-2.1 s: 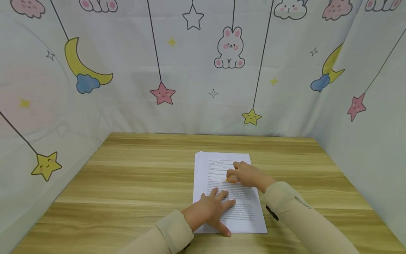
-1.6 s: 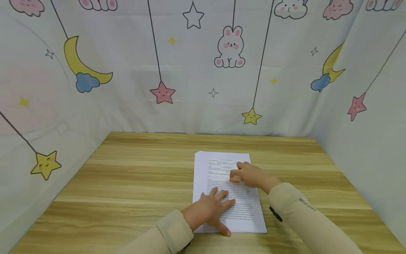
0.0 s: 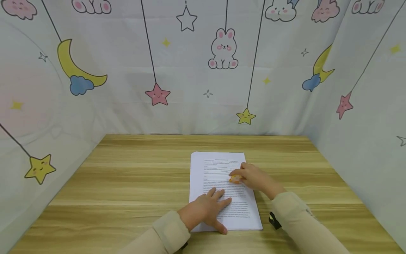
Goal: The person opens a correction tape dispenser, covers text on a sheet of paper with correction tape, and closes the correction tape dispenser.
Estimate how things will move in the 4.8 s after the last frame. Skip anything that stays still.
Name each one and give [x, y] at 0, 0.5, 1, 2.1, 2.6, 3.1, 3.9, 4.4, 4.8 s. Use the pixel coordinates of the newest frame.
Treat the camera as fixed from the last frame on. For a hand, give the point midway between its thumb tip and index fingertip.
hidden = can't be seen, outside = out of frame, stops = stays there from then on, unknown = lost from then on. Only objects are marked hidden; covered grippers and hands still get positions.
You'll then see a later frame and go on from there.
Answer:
orange correction tape dispenser: [235, 179] [235, 180] [239, 180] [252, 180] [247, 176] [231, 179] [210, 182] stops
right hand: [231, 177] [231, 177] [235, 179] [248, 178] [243, 175] [227, 177] [206, 179] [203, 181] [204, 181]

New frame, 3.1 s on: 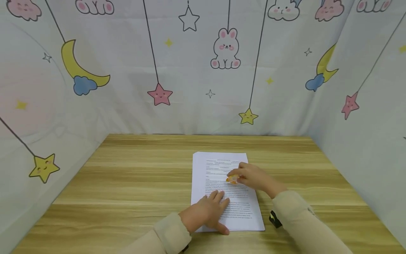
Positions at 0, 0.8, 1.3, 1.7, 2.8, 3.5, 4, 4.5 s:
orange correction tape dispenser: [233, 179] [212, 182] [211, 182] [211, 182] [228, 182] [235, 182] [241, 180] [236, 185]
right hand: [229, 177] [208, 179] [205, 181] [206, 181] [223, 181] [232, 179] [237, 178] [232, 183]

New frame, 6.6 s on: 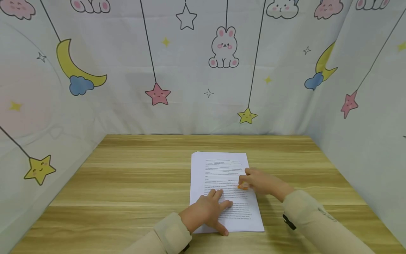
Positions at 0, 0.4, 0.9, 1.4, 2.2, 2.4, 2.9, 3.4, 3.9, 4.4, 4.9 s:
orange correction tape dispenser: [244, 186] [250, 186] [255, 186] [262, 184] [217, 185] [211, 185] [211, 187] [214, 187] [224, 188] [231, 189] [237, 186]
right hand: [240, 183] [246, 184] [251, 184] [258, 180] [214, 182] [207, 183] [207, 187] [210, 187] [221, 186] [228, 187] [234, 183]

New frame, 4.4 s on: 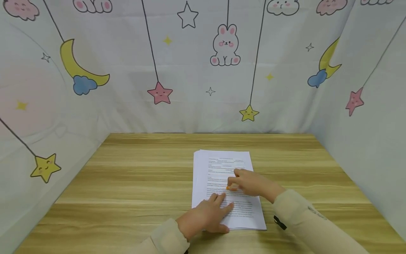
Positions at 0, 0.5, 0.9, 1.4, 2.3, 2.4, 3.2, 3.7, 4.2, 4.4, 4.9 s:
orange correction tape dispenser: [233, 187] [239, 184] [247, 184] [244, 186] [235, 188] [233, 188] [233, 188] [244, 189] [255, 189] [258, 189] [250, 182]
right hand: [229, 186] [236, 181] [244, 182] [240, 184] [229, 186] [228, 186] [229, 188] [240, 188] [249, 189] [254, 186] [246, 180]

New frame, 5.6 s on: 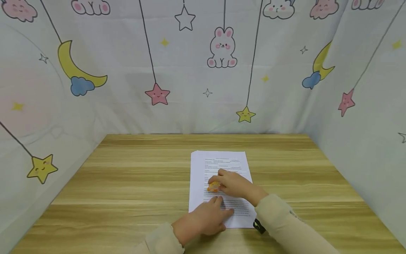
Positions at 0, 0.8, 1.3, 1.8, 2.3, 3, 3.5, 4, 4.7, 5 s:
orange correction tape dispenser: [214, 187] [209, 191] [213, 191] [222, 191] [231, 191] [238, 185] [243, 190] [241, 191] [249, 192] [251, 191]
right hand: [210, 185] [203, 191] [208, 190] [216, 191] [224, 190] [236, 183] [239, 188] [237, 189] [244, 190] [245, 191]

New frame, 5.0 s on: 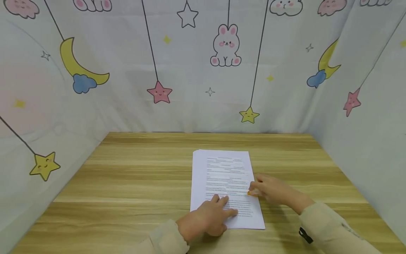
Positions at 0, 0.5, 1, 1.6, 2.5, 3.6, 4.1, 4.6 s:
orange correction tape dispenser: [254, 192] [257, 192] [250, 184] [230, 191] [231, 193] [255, 197] [267, 191] [255, 190]
right hand: [248, 191] [252, 190] [248, 183] [227, 188] [229, 190] [252, 194] [262, 187] [249, 187]

